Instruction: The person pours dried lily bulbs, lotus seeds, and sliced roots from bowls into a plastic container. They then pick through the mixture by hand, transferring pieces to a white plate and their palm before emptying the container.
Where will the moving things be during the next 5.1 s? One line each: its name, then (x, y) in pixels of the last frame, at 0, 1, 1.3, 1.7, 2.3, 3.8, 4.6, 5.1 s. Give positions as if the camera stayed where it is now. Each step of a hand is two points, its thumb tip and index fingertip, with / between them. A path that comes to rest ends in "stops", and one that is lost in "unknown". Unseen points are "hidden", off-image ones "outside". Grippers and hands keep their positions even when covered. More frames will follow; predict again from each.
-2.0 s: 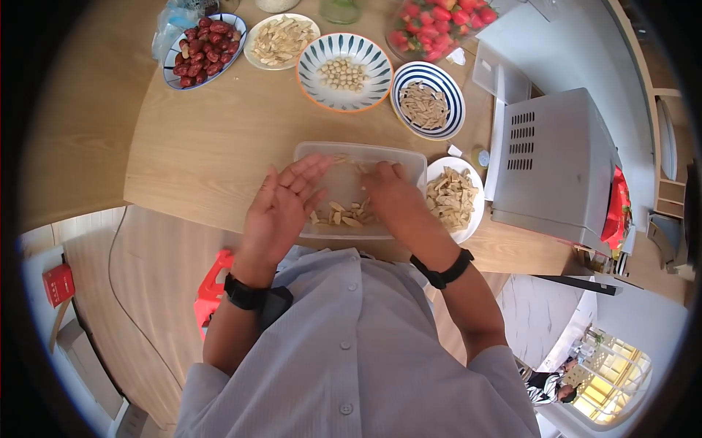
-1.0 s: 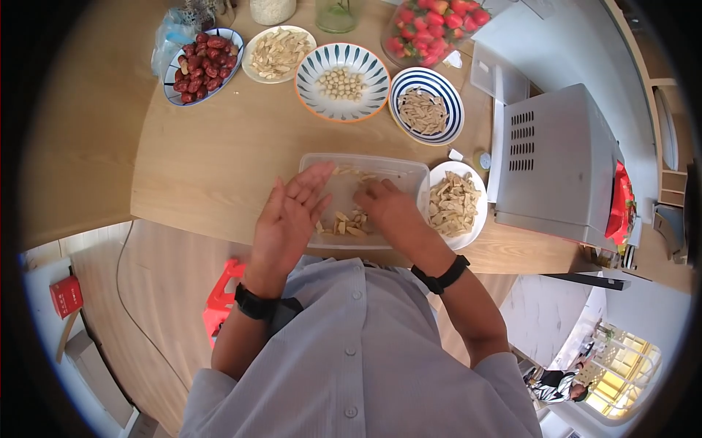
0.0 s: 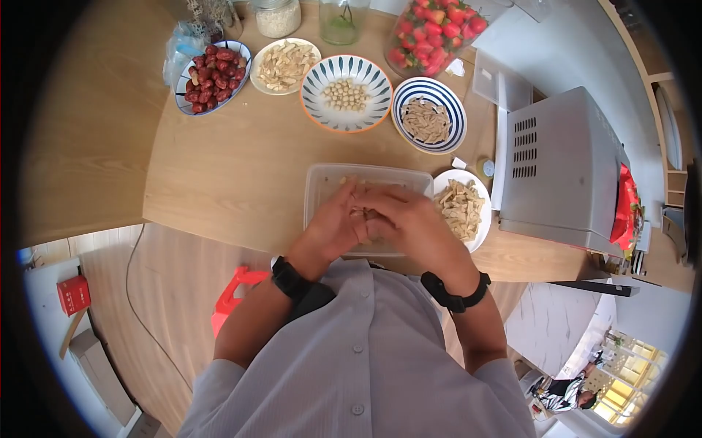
small handful of thin dried root pieces: hidden (342, 200) (344, 205) (364, 214) (361, 208) (372, 218) (374, 221) (392, 202)
left hand: (354, 184)/(386, 190) (332, 170)/(369, 171) (339, 177)/(371, 180) (359, 187)/(382, 191) (344, 174)/(386, 185) (358, 184)/(399, 197) (360, 186)/(398, 204) (386, 171)/(414, 185)
right hand: (377, 216)/(368, 202) (389, 230)/(386, 224) (393, 226)/(389, 218) (383, 221)/(367, 199) (404, 206)/(395, 193) (402, 229)/(399, 220) (408, 220)/(409, 213) (477, 218)/(477, 209)

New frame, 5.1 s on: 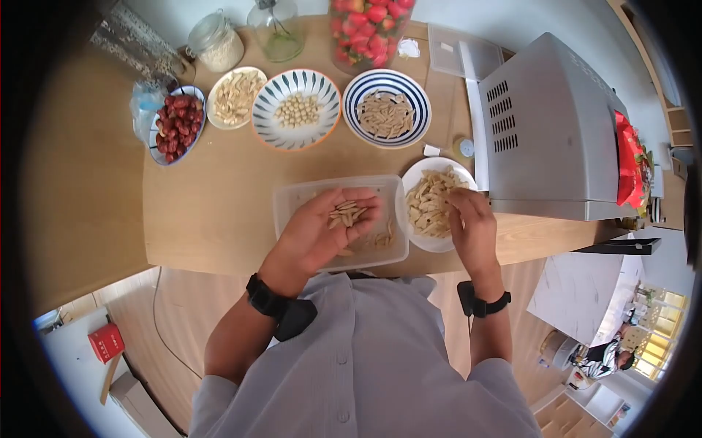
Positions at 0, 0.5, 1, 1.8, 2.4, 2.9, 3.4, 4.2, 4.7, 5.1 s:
clear plastic container: (342, 223) (342, 223) (342, 223) (342, 223) (342, 223) (342, 223) (339, 222) (331, 219) (321, 179) (290, 171)
small handful of thin dried root pieces: (348, 214) (385, 106) hidden hidden hidden hidden hidden hidden hidden hidden
handful of mixed dried root slices: (331, 246) (331, 246) (331, 246) (331, 246) (331, 246) (348, 239) (351, 246) (345, 232) (344, 202) (309, 190)
left hand: (335, 184)/(369, 191) (374, 74)/(395, 88) (341, 66)/(381, 83) (224, 222)/(270, 198) (226, 222)/(271, 199) (224, 221)/(267, 197) (271, 225)/(265, 197) (264, 226)/(264, 176) (244, 228)/(267, 216) (293, 192)/(323, 178)
right hand: (454, 209)/(451, 199) (401, 251)/(394, 237) (378, 238)/(365, 219) (333, 244)/(309, 233) (334, 240)/(317, 221) (358, 246)/(343, 241) (336, 228)/(316, 219) (385, 196)/(384, 171) (400, 186)/(387, 166) (383, 196)/(367, 147)

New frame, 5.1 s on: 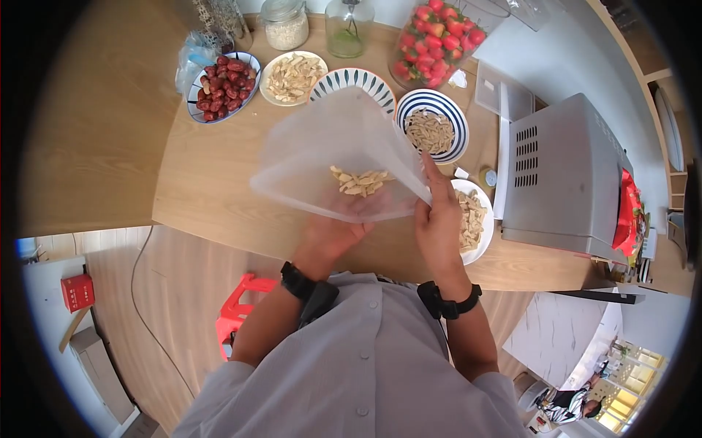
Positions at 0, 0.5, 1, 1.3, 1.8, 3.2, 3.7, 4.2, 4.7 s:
clear plastic container: (340, 160) (330, 209) (338, 232) (340, 235) (350, 238) (370, 226) stops
handful of mixed dried root slices: (360, 181) (358, 188) (371, 195) (370, 205) (372, 207) (301, 248) (274, 244) (262, 233) (272, 232)
left hand: (340, 180)/(369, 174) (328, 197)/(349, 187) (338, 194)/(357, 187) (347, 195)/(366, 189) (355, 200)/(372, 194) (294, 224)/(306, 222) (268, 223)/(276, 219) (257, 213)/(264, 209) (268, 211)/(277, 207)
right hand: (426, 201)/(427, 154) (414, 220)/(411, 174) (418, 217)/(428, 190) (422, 222)/(432, 199) (428, 223)/(450, 198) (420, 191)/(415, 181) (350, 166)/(347, 161) (313, 173)/(311, 173) (319, 161)/(321, 159)

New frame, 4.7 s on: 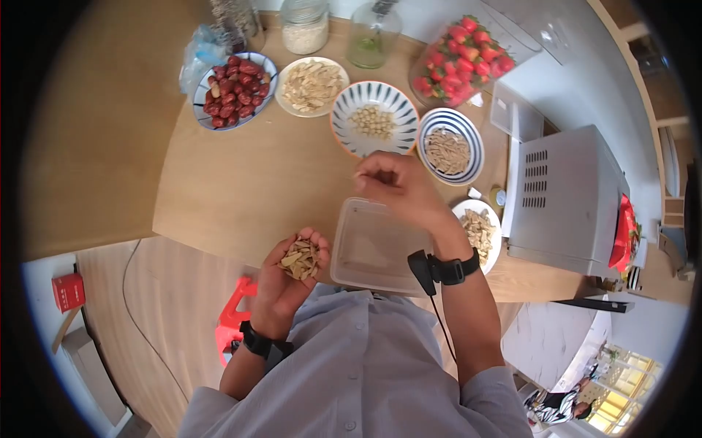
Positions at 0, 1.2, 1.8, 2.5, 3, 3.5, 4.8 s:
handful of mixed dried root slices: (299, 258) (389, 247) (404, 241) (413, 246) (419, 249) (424, 244) (418, 246)
left hand: (293, 235)/(304, 233) (386, 224)/(409, 218) (401, 219)/(424, 219) (417, 221)/(434, 224) (421, 226)/(437, 229) (426, 225)/(445, 228) (422, 226)/(442, 229)
right hand: (354, 187)/(354, 185) (421, 253)/(421, 236) (439, 244)/(442, 227) (436, 251)/(434, 239) (442, 251)/(445, 243) (480, 245)/(486, 237) (434, 253)/(437, 247)

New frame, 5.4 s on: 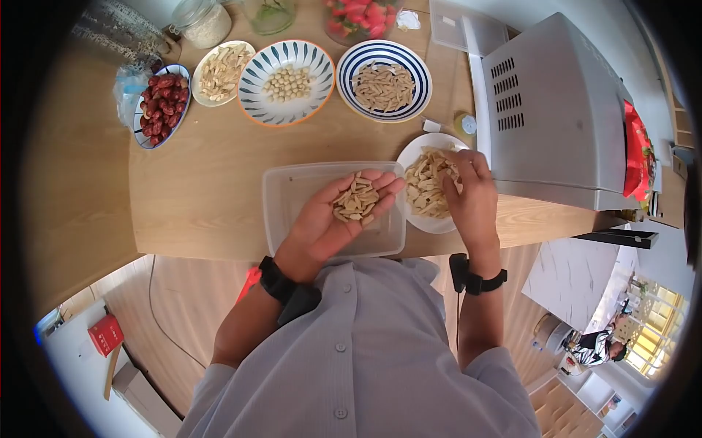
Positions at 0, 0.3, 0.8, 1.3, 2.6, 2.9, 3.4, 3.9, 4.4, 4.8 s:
handful of mixed dried root slices: (356, 199) (353, 196) (345, 199) (355, 200) (342, 208) (338, 214) (352, 206) (348, 211) (343, 211) (338, 217)
left hand: (350, 176)/(378, 173) (349, 174)/(378, 170) (346, 177)/(375, 177) (349, 180)/(375, 178) (339, 184)/(356, 183) (338, 186)/(356, 183) (347, 184)/(376, 185) (345, 185)/(367, 184) stops
right hand: (447, 175)/(447, 165) (369, 222)/(364, 210) (361, 216)/(357, 209) (424, 200)/(417, 184) (352, 216)/(339, 198) (345, 219)/(338, 208) (443, 187)/(442, 175) (370, 217)/(361, 202) (356, 225)/(348, 207) (346, 224)/(344, 214)

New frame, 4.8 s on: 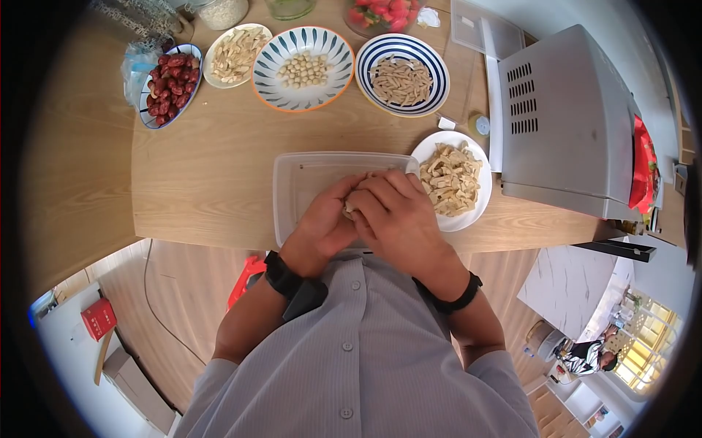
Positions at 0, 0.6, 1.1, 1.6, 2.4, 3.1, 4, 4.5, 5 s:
handful of mixed dried root slices: (351, 208) (354, 203) (364, 195) (370, 196) (371, 197) (355, 206) (373, 199) (369, 201) (357, 206)
left hand: (357, 176)/(378, 176) (354, 174)/(376, 176) (360, 172)/(392, 172) (362, 171)/(396, 174) (364, 173)/(397, 176) (355, 175)/(379, 175) (364, 175)/(398, 179) (361, 177)/(390, 178) (356, 178)/(380, 180)
right hand: (360, 216)/(359, 205) (369, 211)/(358, 194) (440, 188)/(442, 174) (415, 209)/(415, 197) (414, 209)/(419, 200) (372, 212)/(367, 198) (424, 198)/(423, 189) (393, 214)/(387, 181) (373, 222)/(362, 204)

